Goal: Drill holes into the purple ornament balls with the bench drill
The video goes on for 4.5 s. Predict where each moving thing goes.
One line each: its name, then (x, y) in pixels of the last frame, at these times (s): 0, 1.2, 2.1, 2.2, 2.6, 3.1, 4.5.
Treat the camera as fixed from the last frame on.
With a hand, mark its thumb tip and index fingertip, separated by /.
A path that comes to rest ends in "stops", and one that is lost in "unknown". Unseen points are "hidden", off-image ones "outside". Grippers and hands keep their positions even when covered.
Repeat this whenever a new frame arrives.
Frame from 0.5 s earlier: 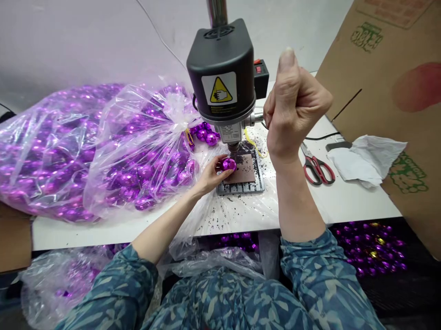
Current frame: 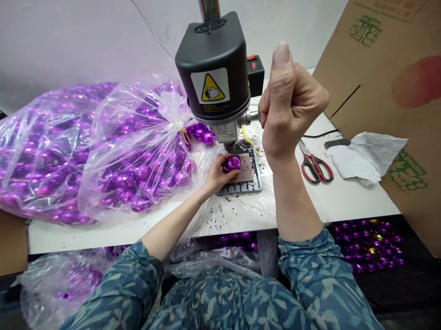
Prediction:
purple ornament ball: (233, 164) (233, 164) (225, 217) (225, 248) hidden hidden hidden
purple ornament ball: hidden hidden hidden hidden (200, 141) (212, 153) (235, 164)
bench drill feed lever: (256, 114) (255, 123) (245, 114) (244, 114) (245, 113) (251, 114) (254, 116)
left hand: (238, 170)/(232, 157) (241, 172)/(229, 161) (239, 222)/(236, 206) (236, 259)/(240, 241) (208, 155)/(212, 147) (215, 158)/(211, 146) (242, 171)/(235, 157)
right hand: (285, 48)/(269, 112) (280, 126)/(272, 155) (293, 18)/(269, 95) (286, 23)/(270, 98) (291, 29)/(269, 102) (278, 40)/(267, 108) (280, 59)/(268, 119)

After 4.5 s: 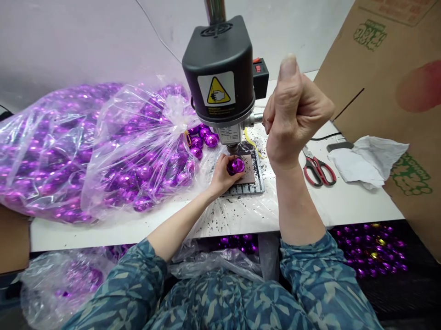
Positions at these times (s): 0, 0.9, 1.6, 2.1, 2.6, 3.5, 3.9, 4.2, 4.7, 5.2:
purple ornament ball: (237, 166) (238, 166) (237, 190) hidden hidden hidden hidden hidden hidden hidden
purple ornament ball: (196, 153) (196, 153) (196, 153) (190, 154) (207, 160) (227, 163) (232, 166) stops
bench drill feed lever: (260, 119) (260, 127) (254, 118) (251, 115) (252, 117) (254, 119) (256, 119) (256, 119) (255, 124) (259, 129)
left hand: (244, 173)/(237, 159) (243, 173)/(233, 161) (242, 202)/(236, 187) (204, 162)/(209, 155) (217, 165)/(211, 149) (232, 164)/(224, 159) (238, 170)/(231, 159) (243, 172)/(236, 158) stops
right hand: (289, 65)/(273, 123) (286, 136)/(273, 160) (278, 29)/(271, 103) (298, 32)/(277, 104) (307, 42)/(272, 108) (302, 55)/(275, 117) (288, 62)/(269, 120) (284, 66)/(270, 123) (289, 107)/(275, 147) (280, 142)/(272, 165)

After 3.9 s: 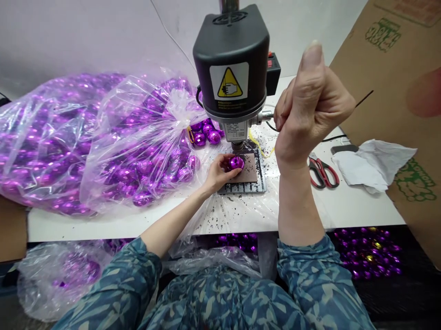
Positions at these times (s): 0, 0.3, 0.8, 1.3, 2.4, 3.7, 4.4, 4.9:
purple ornament ball: (214, 138) (214, 138) (214, 138) (214, 138) (216, 135) (235, 161) (239, 164) (239, 164)
bench drill feed lever: (269, 115) (269, 116) (266, 121) (268, 127) (265, 114) (271, 116) (269, 119) (269, 124)
left hand: (241, 169)/(234, 157) (245, 171)/(239, 157) (246, 171)/(237, 158) (246, 171)/(237, 158) (220, 143)/(218, 134) (238, 166)/(232, 155) (244, 171)/(236, 158) (244, 171)/(236, 158)
right hand: (314, 54)/(282, 118) (310, 57)/(282, 121) (307, 105)/(284, 147) (291, 142)/(278, 165) (319, 32)/(286, 111) (337, 57)/(284, 114) (309, 80)/(282, 135) (301, 120)/(282, 153)

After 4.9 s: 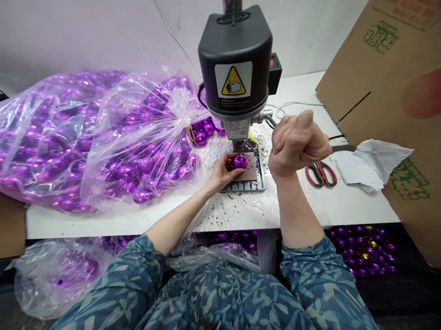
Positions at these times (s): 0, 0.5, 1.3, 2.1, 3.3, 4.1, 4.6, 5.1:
purple ornament ball: (240, 162) (239, 161) (218, 251) hidden hidden hidden hidden hidden
purple ornament ball: (201, 138) (201, 138) (201, 138) (223, 159) (241, 163) stops
bench drill feed lever: (271, 122) (270, 124) (265, 111) (267, 112) (269, 115) (270, 124) (266, 113) (264, 116)
left hand: (245, 170)/(237, 157) (245, 169)/(236, 156) (231, 242)/(237, 229) (220, 149)/(222, 146) (244, 170)/(239, 155) stops
right hand: (302, 118)/(283, 150) (292, 138)/(280, 161) (329, 11)/(291, 97) (319, 27)/(287, 103) (309, 73)/(284, 128) (294, 131)/(281, 157) (332, 32)/(290, 107) (318, 60)/(286, 124)

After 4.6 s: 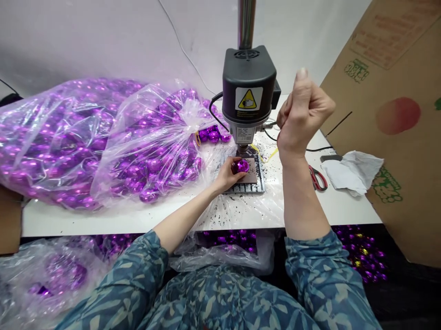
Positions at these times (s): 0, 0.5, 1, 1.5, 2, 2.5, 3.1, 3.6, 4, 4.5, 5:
purple ornament ball: (243, 166) (241, 165) (242, 162) (240, 164) (216, 178) (222, 247) hidden hidden hidden hidden hidden
purple ornament ball: (214, 136) (214, 136) (214, 136) (214, 136) (214, 136) (214, 136) (214, 136) (215, 134) (225, 163) (235, 168) (241, 167)
left hand: (246, 173)/(241, 160) (246, 173)/(241, 160) (246, 173)/(242, 160) (246, 174)/(240, 161) (234, 187)/(227, 173) (226, 265)/(234, 257) (224, 213)/(230, 215) (216, 142)/(220, 134) (225, 159)/(225, 161) (237, 171)/(232, 160) (244, 174)/(239, 161)
right hand: (316, 78)/(289, 120) (308, 92)/(286, 133) (291, 140)/(279, 162) (299, 91)/(283, 130) (311, 62)/(288, 106) (309, 61)/(282, 112) (309, 67)/(283, 116) (309, 68)/(286, 117) (316, 71)/(287, 118) (312, 80)/(286, 120) (308, 81)/(286, 121)

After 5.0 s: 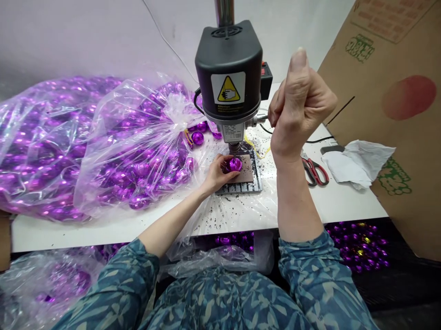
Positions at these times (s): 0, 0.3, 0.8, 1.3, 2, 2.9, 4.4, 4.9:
purple ornament ball: (197, 138) (197, 138) (197, 138) (197, 138) (197, 138) (199, 135) (234, 162) (235, 164)
left hand: (239, 172)/(234, 158) (241, 172)/(235, 158) (241, 172)/(236, 158) (241, 172)/(235, 157) (237, 179)/(228, 166) (207, 140)/(206, 132) (239, 170)/(230, 157) (242, 170)/(232, 160)
right hand: (301, 55)/(277, 113) (300, 61)/(279, 119) (295, 104)/(274, 144) (287, 133)/(274, 159) (287, 35)/(279, 99) (299, 40)/(276, 106) (299, 56)/(278, 115) (303, 60)/(278, 120)

